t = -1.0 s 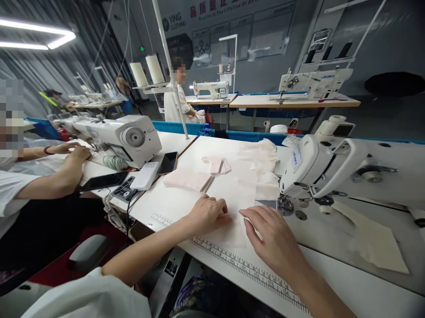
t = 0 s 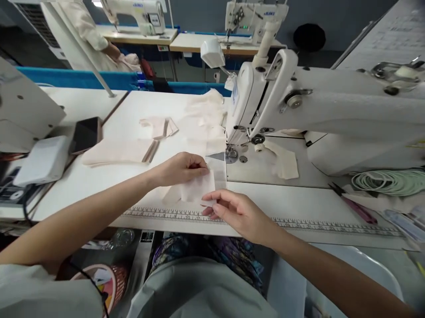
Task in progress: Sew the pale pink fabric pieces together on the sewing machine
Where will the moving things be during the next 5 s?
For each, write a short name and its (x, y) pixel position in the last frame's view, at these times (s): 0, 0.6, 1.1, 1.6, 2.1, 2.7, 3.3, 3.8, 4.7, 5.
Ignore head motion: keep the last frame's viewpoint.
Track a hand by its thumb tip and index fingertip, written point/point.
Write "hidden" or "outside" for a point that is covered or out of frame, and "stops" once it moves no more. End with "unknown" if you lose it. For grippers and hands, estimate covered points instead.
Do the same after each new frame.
sheer pale pink fabric piece: (195, 190) (207, 175) (207, 176) (208, 175) (206, 177) (202, 176) (207, 172) (210, 169) (214, 172) (214, 171)
left hand: (209, 172)/(204, 177) (221, 158)/(219, 162) (221, 159)/(219, 162) (222, 158)/(219, 162) (220, 159)/(220, 161) (205, 162)/(202, 154) (209, 182)/(214, 181) (212, 185)/(218, 183) (208, 174)/(215, 166) (209, 172)/(213, 164)
right hand: (211, 205)/(202, 201) (224, 185)/(214, 182) (224, 184)/(213, 184) (226, 185)/(215, 187) (229, 171)/(224, 165) (229, 172)/(224, 164) (233, 174)/(224, 165) (236, 171)/(224, 165) (239, 171)/(228, 164) (239, 172)/(228, 164)

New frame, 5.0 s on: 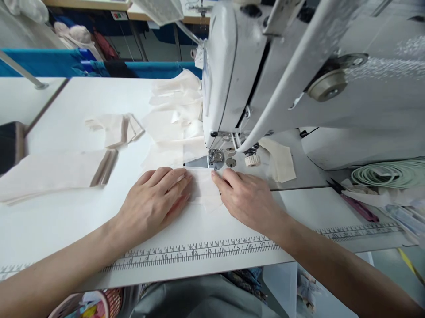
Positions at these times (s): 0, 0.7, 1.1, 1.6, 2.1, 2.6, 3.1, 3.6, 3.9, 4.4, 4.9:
sheer pale pink fabric piece: (197, 184) (186, 182) stops
sheer pale pink fabric piece: (281, 160) (281, 160) (284, 161) (286, 161) (281, 157) (364, 246) (258, 256) (203, 232) (193, 225) (183, 237) (162, 239)
left hand: (188, 192)/(193, 178) (208, 220)/(226, 205) (284, 164)/(275, 168) (300, 160)/(285, 163) (278, 165)/(280, 161) (313, 170)/(305, 173) (261, 266)/(244, 256) (194, 220)/(191, 224) (174, 215)/(177, 206) (161, 268)/(180, 236) (123, 269)/(143, 237)
right hand: (227, 184)/(213, 174) (308, 154)/(296, 152) (317, 160)/(301, 155) (317, 152)/(298, 142) (305, 149)/(291, 142) outside/(378, 237) (298, 280)/(271, 277) (217, 271)/(204, 271) (216, 258)/(204, 251) (212, 272)/(183, 269) (196, 278)/(168, 276)

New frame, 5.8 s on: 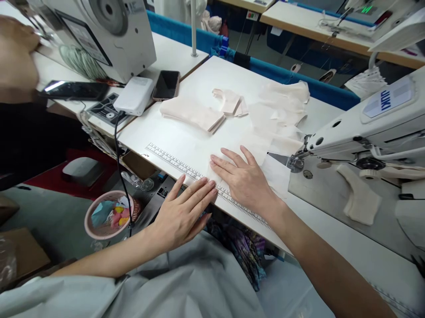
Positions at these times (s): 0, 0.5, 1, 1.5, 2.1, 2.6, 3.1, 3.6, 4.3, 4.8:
sheer pale pink fabric piece: (214, 177) (214, 175) (213, 174) (219, 169) (245, 168) (256, 180) (226, 169) (220, 171) (214, 166) (210, 165)
left hand: (210, 212)/(219, 192) (211, 213)/(218, 189) (202, 207)/(214, 189) (191, 194)/(205, 185) (199, 195)/(205, 196) (237, 165)/(230, 168) (213, 146)/(215, 146) (221, 217)/(227, 191) (199, 195)/(205, 178) (206, 200)/(208, 176)
right hand: (224, 175)/(210, 164) (232, 177)/(213, 167) (230, 175)/(213, 164) (243, 168)/(227, 156) (301, 159)/(282, 148) (303, 169)/(287, 158) (240, 191)/(227, 182) (231, 170)/(213, 153) (234, 164)/(217, 152) (220, 165)/(209, 151)

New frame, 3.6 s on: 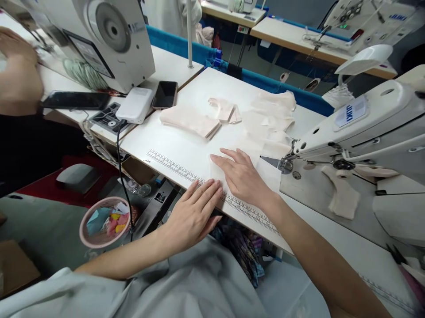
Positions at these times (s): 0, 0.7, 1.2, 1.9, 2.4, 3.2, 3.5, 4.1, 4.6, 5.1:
sheer pale pink fabric piece: (218, 174) (212, 169) (208, 169) (211, 167) (210, 168) (204, 171) (204, 170) (203, 163) (191, 169) (212, 179)
left hand: (220, 217)/(225, 192) (199, 197)/(205, 181) (205, 201)/(207, 179) (201, 200)/(207, 179) (201, 196)/(206, 176) (191, 172)/(200, 164) (190, 171)/(199, 162) (199, 198)/(206, 181) (181, 183)/(185, 158) (200, 185)/(207, 185)
right hand: (228, 173)/(211, 158) (230, 168)/(214, 157) (218, 168)/(207, 155) (224, 163)/(213, 151) (220, 170)/(206, 157) (215, 197)/(203, 190) (227, 175)/(208, 161) (217, 163)/(200, 150) (190, 190)/(196, 169) (224, 178)/(221, 181)

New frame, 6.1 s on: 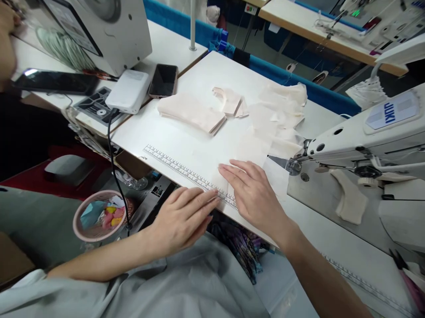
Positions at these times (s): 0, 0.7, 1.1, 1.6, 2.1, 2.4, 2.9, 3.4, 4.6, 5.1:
sheer pale pink fabric piece: (221, 184) (217, 177) (215, 175) (219, 173) (221, 176) (235, 176) (239, 186) (240, 217) (264, 266) (285, 208)
left hand: (208, 212)/(220, 199) (208, 213)/(221, 192) (214, 214)/(222, 190) (214, 215)/(222, 192) (212, 218)/(224, 197) (224, 159)/(226, 153) (224, 165)/(216, 162) (248, 202)/(236, 195) (276, 269)/(263, 242) (295, 194)/(284, 192)
right hand: (235, 185)/(217, 170) (221, 176)/(209, 157) (218, 182)/(207, 165) (224, 177)/(212, 161) (220, 178)/(210, 162) (261, 178)/(249, 159) (269, 219)/(262, 202) (260, 239)/(246, 222) (283, 282)/(270, 272) (303, 235)/(286, 216)

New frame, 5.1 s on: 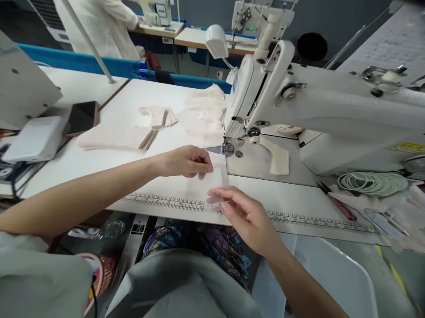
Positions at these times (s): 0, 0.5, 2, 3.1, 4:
sheer pale pink fabric piece: (209, 187) (204, 164) (209, 165) stops
left hand: (216, 172)/(210, 174) (219, 151)/(218, 154) (218, 152)/(217, 154) (219, 151)/(217, 153) (219, 170)/(220, 163)
right hand: (222, 203)/(210, 193) (228, 172)/(217, 172) (230, 172)/(221, 177) (227, 169)/(224, 160) (226, 167)/(224, 159)

